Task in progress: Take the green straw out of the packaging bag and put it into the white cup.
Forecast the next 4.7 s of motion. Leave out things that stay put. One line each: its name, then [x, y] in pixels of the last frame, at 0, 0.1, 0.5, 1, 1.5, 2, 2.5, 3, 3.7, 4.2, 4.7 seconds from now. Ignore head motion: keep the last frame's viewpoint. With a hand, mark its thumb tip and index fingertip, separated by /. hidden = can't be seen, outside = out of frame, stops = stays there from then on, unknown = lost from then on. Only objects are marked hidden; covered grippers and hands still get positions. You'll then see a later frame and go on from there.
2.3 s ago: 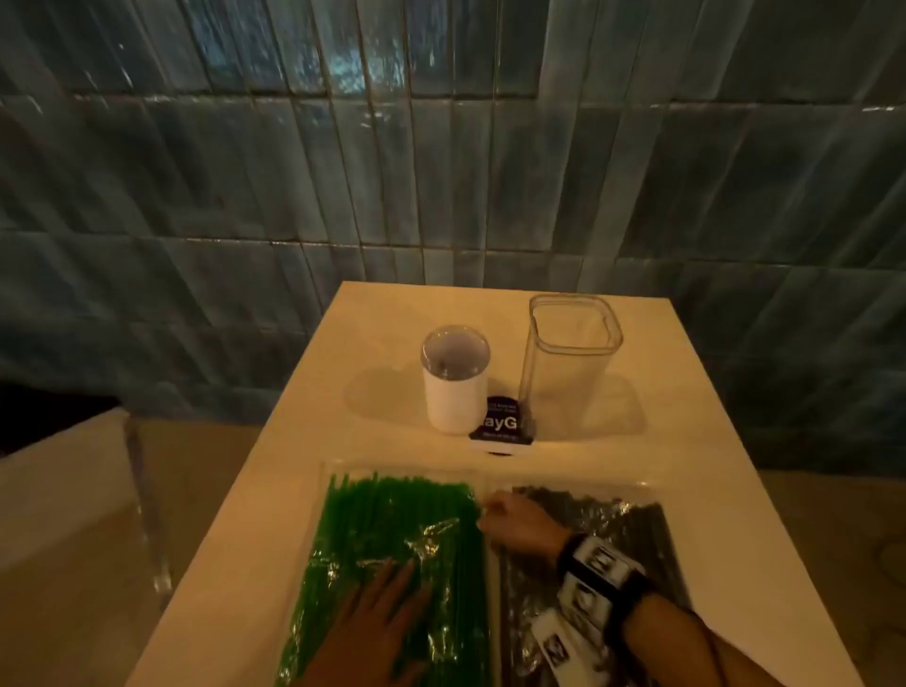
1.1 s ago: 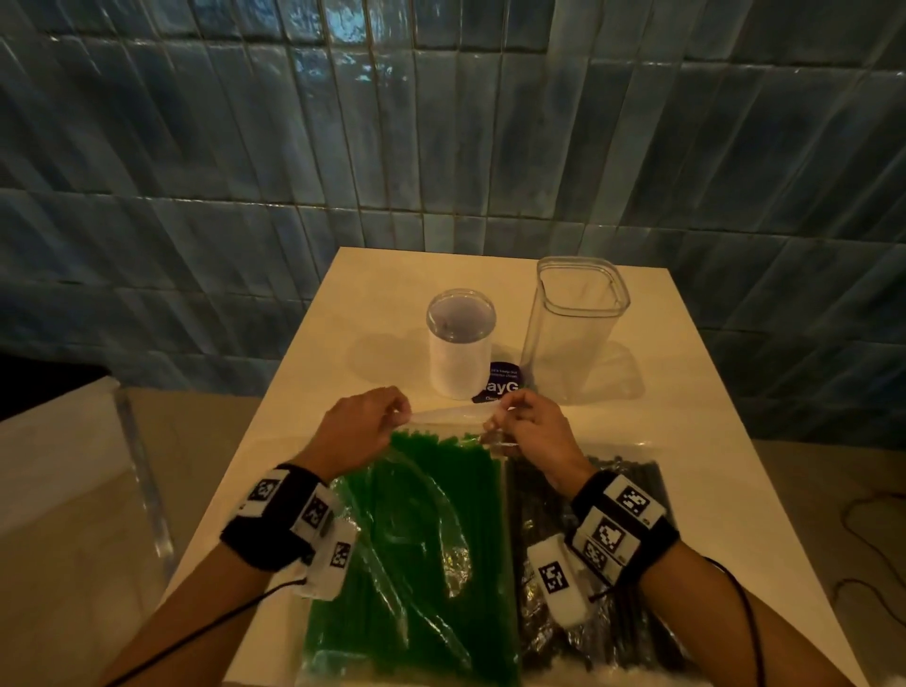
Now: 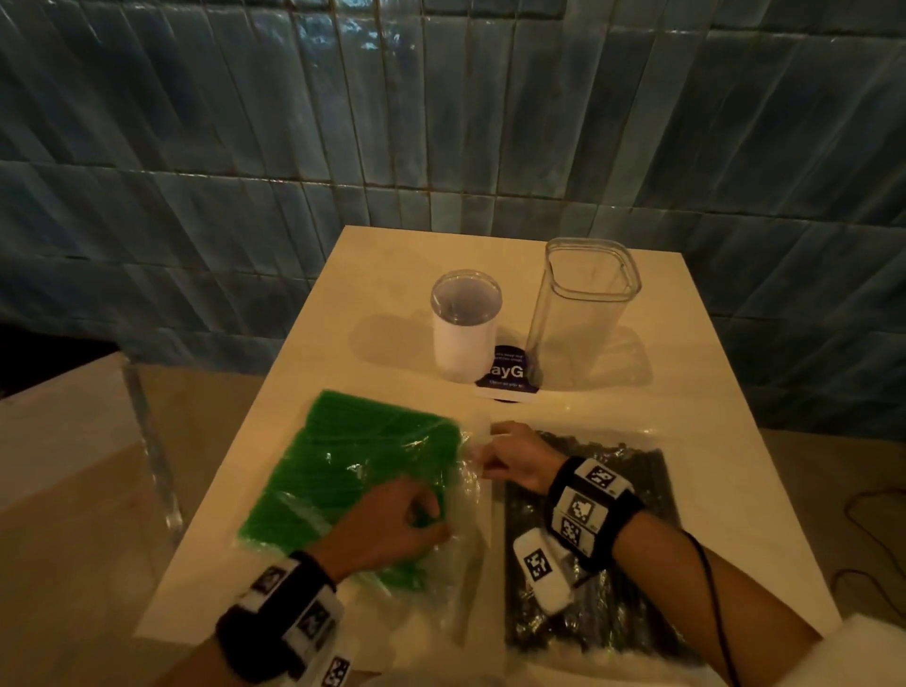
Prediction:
clear plastic bag of green straws: [365, 489] [361, 490] [366, 474] [372, 465] [363, 462] [359, 460] [364, 458] [366, 461] [370, 447] stops
bunch of green straws: hidden hidden hidden hidden hidden hidden hidden [494, 452] [487, 386] [484, 306] [473, 274]
left hand: [459, 527]/[438, 517] [479, 498]/[436, 480] [456, 459]/[455, 474] [417, 445]/[424, 450] [403, 438]/[413, 445] [410, 435]/[418, 445] [417, 429]/[424, 440] [428, 451]/[428, 434] [464, 393]/[454, 399] [493, 331]/[481, 339] [494, 321]/[439, 268]
right hand: [472, 458]/[473, 433] [470, 453]/[466, 440] [451, 445]/[462, 444] [445, 493]/[454, 463] [495, 474]/[493, 454] [422, 477]/[417, 454] [433, 464]/[441, 460] [526, 444]/[529, 433] [479, 395]/[496, 351] [478, 183]/[473, 218] [449, 190]/[450, 210]

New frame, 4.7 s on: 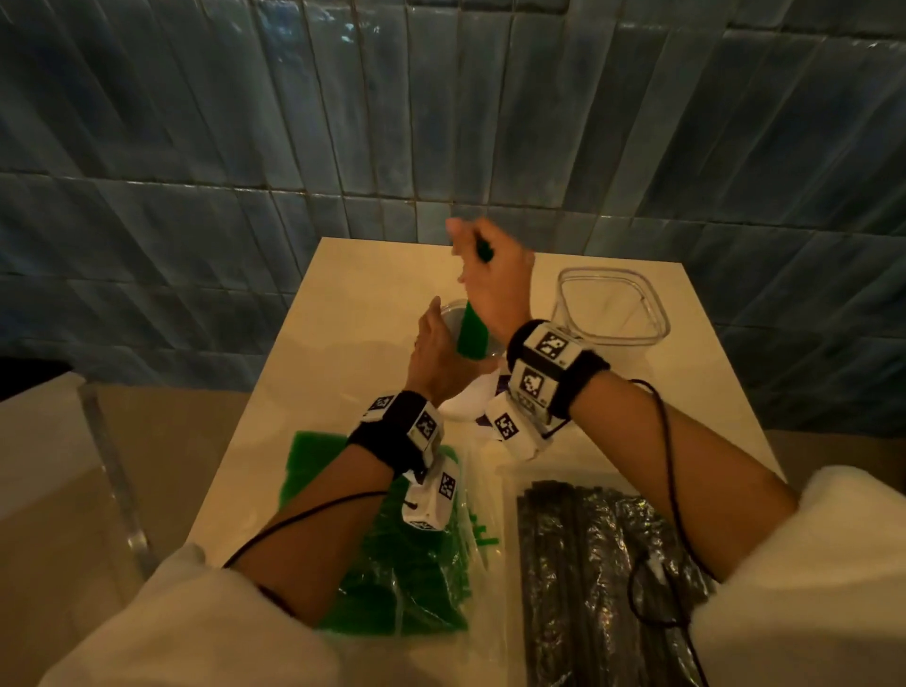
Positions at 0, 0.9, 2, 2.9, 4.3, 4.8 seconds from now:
clear plastic bag of green straws: [379, 538] [358, 544] [360, 545] [377, 538] stops
bunch of green straws: [477, 312] [457, 326] [457, 326] [457, 326] hidden hidden
bunch of green straws: hidden hidden [542, 485] [529, 449] [450, 305] [455, 315]
left hand: [501, 363]/[435, 301] [428, 500]/[420, 497] [454, 505]/[428, 479] [476, 449]/[464, 448] [483, 313]/[441, 286] [475, 329]/[414, 294]
right hand: [451, 222]/[452, 244] [438, 552]/[438, 531] [634, 464]/[626, 453] [607, 472]/[578, 440] [438, 251]/[445, 255] [484, 298]/[487, 283]

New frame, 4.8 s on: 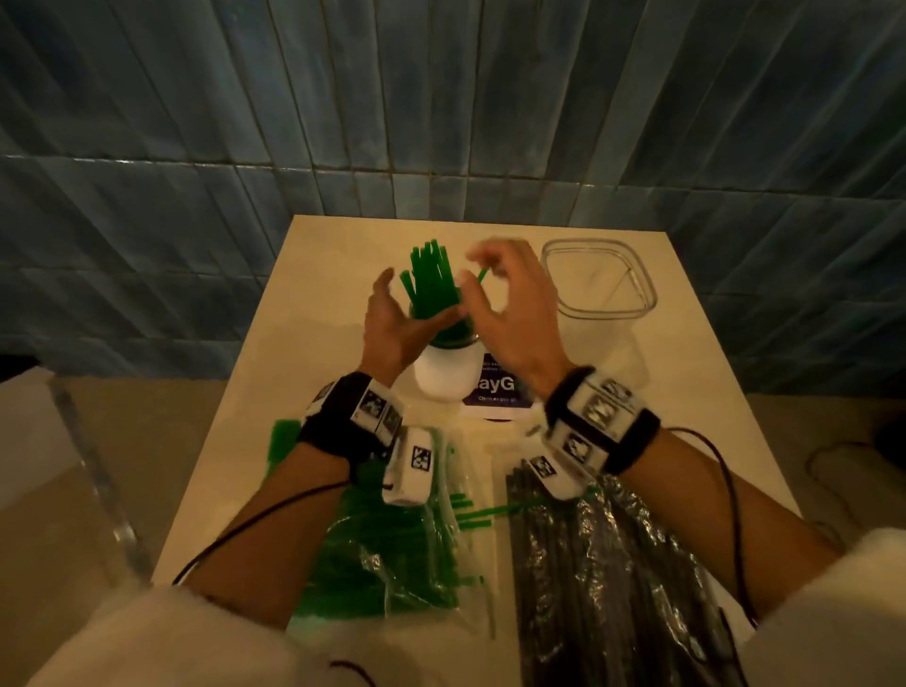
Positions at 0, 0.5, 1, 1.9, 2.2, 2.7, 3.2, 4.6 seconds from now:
clear plastic bag of green straws: [371, 527] [347, 531] [342, 540] [349, 536] [362, 526] stops
bunch of green straws: hidden hidden hidden [568, 451] [544, 442] [543, 396] [460, 499] [538, 367]
left hand: [458, 307]/[393, 273] [426, 498]/[418, 514] [422, 503]/[411, 519] [441, 484]/[411, 463] [541, 514]/[500, 405] [503, 409]/[490, 381] [458, 526]/[431, 517] [442, 407]/[508, 426]
right hand: [465, 274]/[468, 258] [427, 532]/[423, 514] [429, 518]/[439, 514] [634, 450]/[636, 423] [581, 445]/[591, 414] [587, 394]/[588, 376] [486, 516]/[488, 476] [526, 293]/[522, 341]

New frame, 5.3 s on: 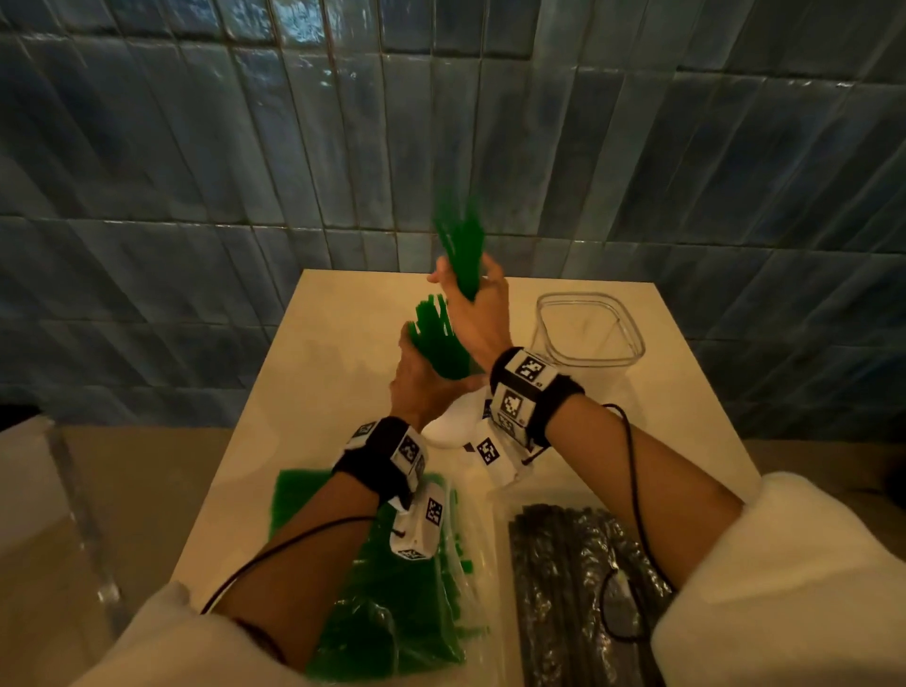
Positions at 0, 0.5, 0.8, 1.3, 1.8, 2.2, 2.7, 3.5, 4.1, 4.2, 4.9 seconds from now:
clear plastic bag of green straws: [375, 574] [375, 574] [375, 574] [375, 574] [375, 574] [349, 582] [348, 590] [364, 581] stops
bunch of green straws: [464, 276] [427, 295] [441, 327] [432, 339] [444, 360] stops
bunch of green straws: hidden hidden hidden hidden hidden hidden hidden [576, 471] [516, 466] [503, 461] [566, 262]
left hand: [495, 374]/[408, 325] [474, 370]/[421, 338] [489, 371]/[438, 327] [472, 374]/[442, 344] [470, 483]/[403, 448] [430, 536]/[428, 552] [431, 536]/[422, 541] [507, 550]/[430, 446] [513, 495]/[503, 520] [514, 490]/[500, 525] [488, 412]/[407, 355]
right hand: [430, 250]/[423, 266] [401, 289]/[401, 307] [396, 323]/[458, 270] [407, 338]/[409, 317] [490, 388]/[484, 390] [422, 573]/[422, 572] [436, 568]/[451, 580] [645, 488]/[641, 453] [514, 459]/[548, 389] [518, 436]/[578, 361] [540, 205]/[536, 238]

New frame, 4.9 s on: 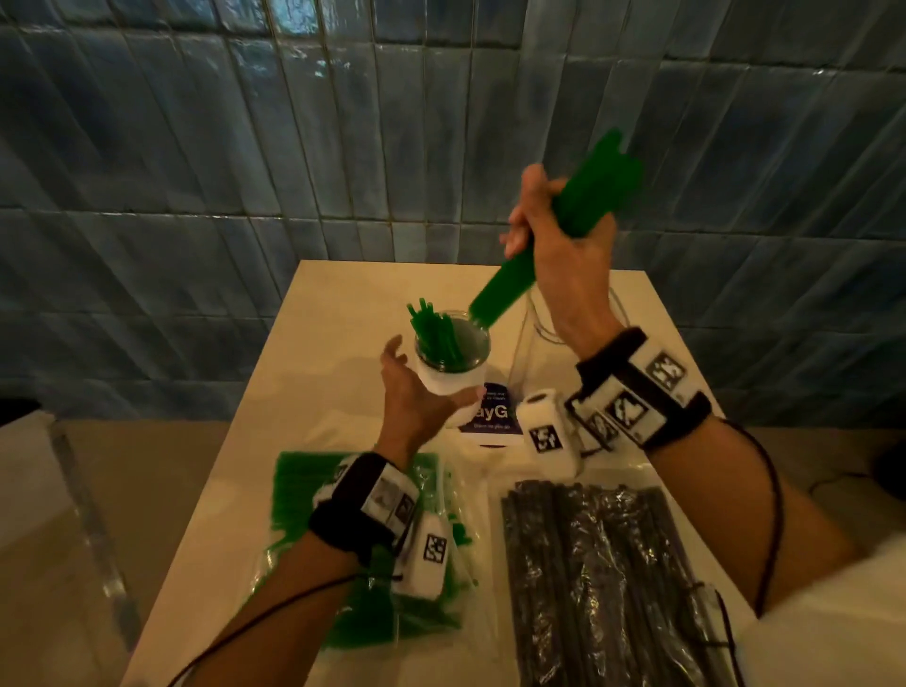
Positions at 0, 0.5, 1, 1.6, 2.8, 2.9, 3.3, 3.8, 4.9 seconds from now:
clear plastic bag of green straws: [365, 547] [365, 547] [365, 547] [365, 547] [351, 553] [351, 552] [354, 553] [354, 550] [352, 512]
bunch of green straws: [549, 238] [442, 318] [439, 311] [428, 327] [443, 335] stops
bunch of green straws: hidden hidden hidden hidden hidden hidden hidden [456, 521] [476, 454]
left hand: [479, 389]/[401, 336] [477, 355]/[427, 318] [473, 358]/[428, 324] [456, 360]/[424, 321] [429, 512]/[426, 517] [431, 512]/[427, 513] [428, 520]/[425, 523] [418, 513]/[406, 488] [463, 481]/[464, 491]
right hand: [522, 181]/[518, 212] [407, 300]/[443, 267] [404, 304]/[434, 243] [396, 341]/[395, 304] [417, 533]/[415, 510] [418, 529]/[420, 519] [433, 538]/[430, 509] [491, 516]/[497, 507] [488, 430]/[520, 373]

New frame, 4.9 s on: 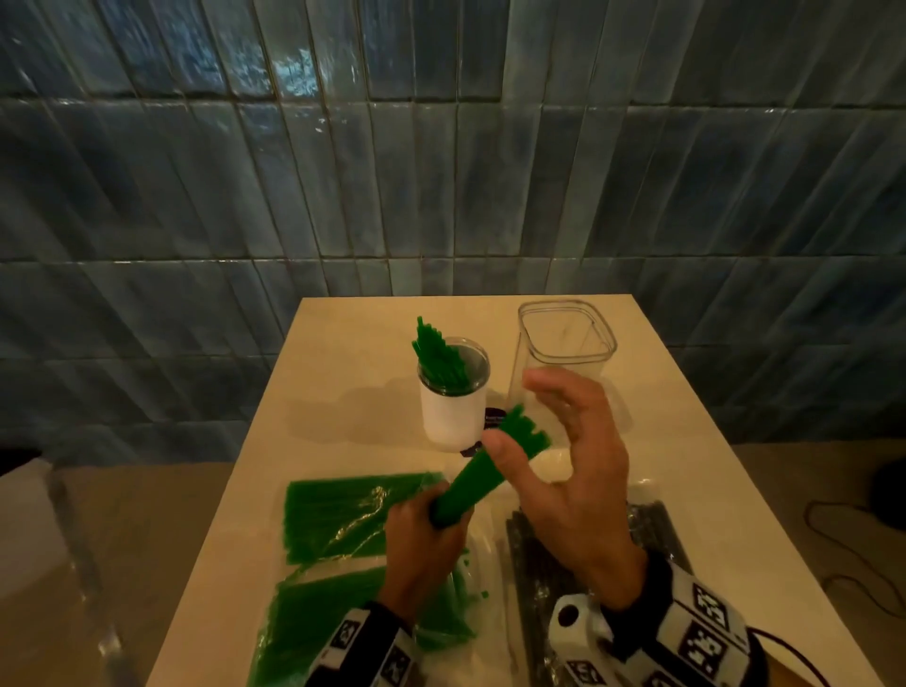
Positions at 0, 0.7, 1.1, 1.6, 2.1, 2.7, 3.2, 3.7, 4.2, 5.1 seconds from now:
clear plastic bag of green straws: [365, 574] [365, 574] [365, 574] [365, 574] [365, 574] [351, 571] [355, 573] [363, 577] [359, 577] [347, 588]
bunch of green straws: [478, 475] [505, 269] [442, 347] [434, 345] [438, 351] stops
bunch of green straws: hidden hidden hidden hidden hidden hidden hidden hidden [470, 554] [547, 468]
left hand: [468, 502]/[469, 510] [495, 387]/[409, 327] [479, 389]/[431, 344] [480, 389]/[436, 349] [482, 515]/[414, 479] [461, 542]/[458, 546] [458, 552]/[454, 565] [425, 597]/[363, 512] [418, 602]/[351, 522] [516, 524]/[464, 426]
right hand: [487, 439]/[513, 387] [506, 183]/[504, 199] [431, 316]/[435, 302] [408, 338]/[422, 313] [470, 480]/[460, 476] [410, 559]/[388, 491] [422, 549]/[418, 529] [426, 539]/[433, 554] [474, 556]/[481, 543] [613, 473]/[602, 449]

